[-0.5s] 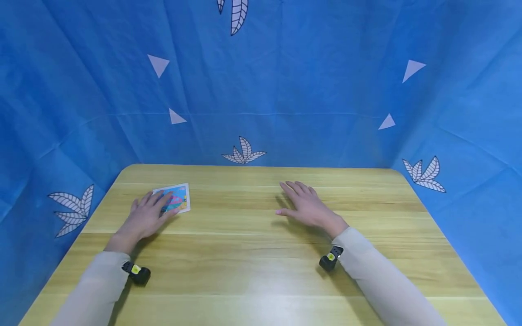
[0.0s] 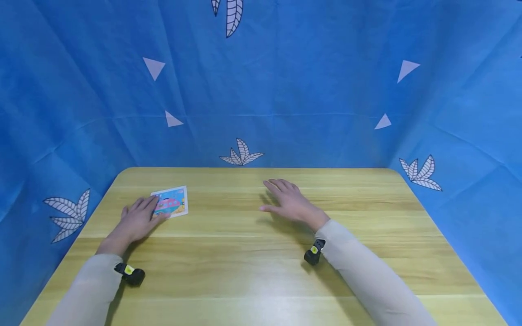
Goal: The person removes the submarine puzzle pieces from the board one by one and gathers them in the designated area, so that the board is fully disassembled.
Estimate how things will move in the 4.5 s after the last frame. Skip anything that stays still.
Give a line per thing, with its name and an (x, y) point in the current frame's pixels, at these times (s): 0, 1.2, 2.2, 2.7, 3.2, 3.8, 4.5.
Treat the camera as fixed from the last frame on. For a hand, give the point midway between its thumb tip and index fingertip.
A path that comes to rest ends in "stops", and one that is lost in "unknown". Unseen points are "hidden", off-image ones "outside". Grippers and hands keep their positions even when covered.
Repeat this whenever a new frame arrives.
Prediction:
submarine puzzle board with white frame: (170, 203) (193, 222) (210, 229) (219, 231) (234, 231) (258, 230) (269, 229)
left hand: (167, 204) (189, 222) unknown

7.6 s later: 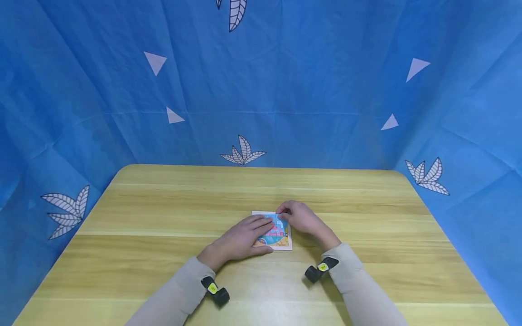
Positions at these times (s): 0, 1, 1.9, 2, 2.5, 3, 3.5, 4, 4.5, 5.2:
light blue corner puzzle piece with pink spot: (283, 218) (283, 217) (306, 211) (310, 211) (332, 214) (344, 217) stops
right hand: (280, 214) (282, 212) (305, 202) (309, 202) (329, 205) (341, 208) (342, 210) (343, 207) (334, 205) (307, 207)

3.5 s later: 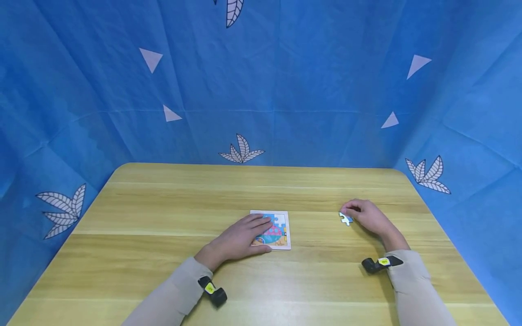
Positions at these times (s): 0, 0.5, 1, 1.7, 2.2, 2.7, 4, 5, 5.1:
right hand: (341, 209) (343, 207) (333, 204) (305, 206) (285, 208) (277, 214) stops

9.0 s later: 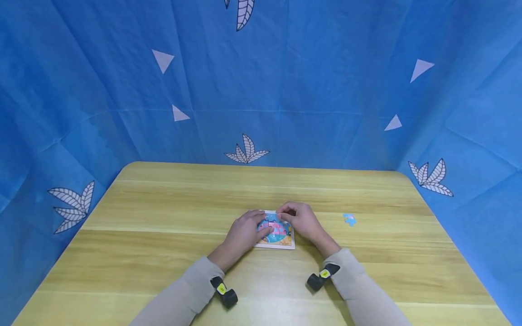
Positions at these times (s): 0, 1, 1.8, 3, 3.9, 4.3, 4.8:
light blue edge puzzle piece with dark spot: (273, 218) (273, 218) (290, 211) (333, 214) stops
right hand: (279, 214) (279, 214) (296, 206) (337, 207) (338, 210) (338, 210) (335, 206)

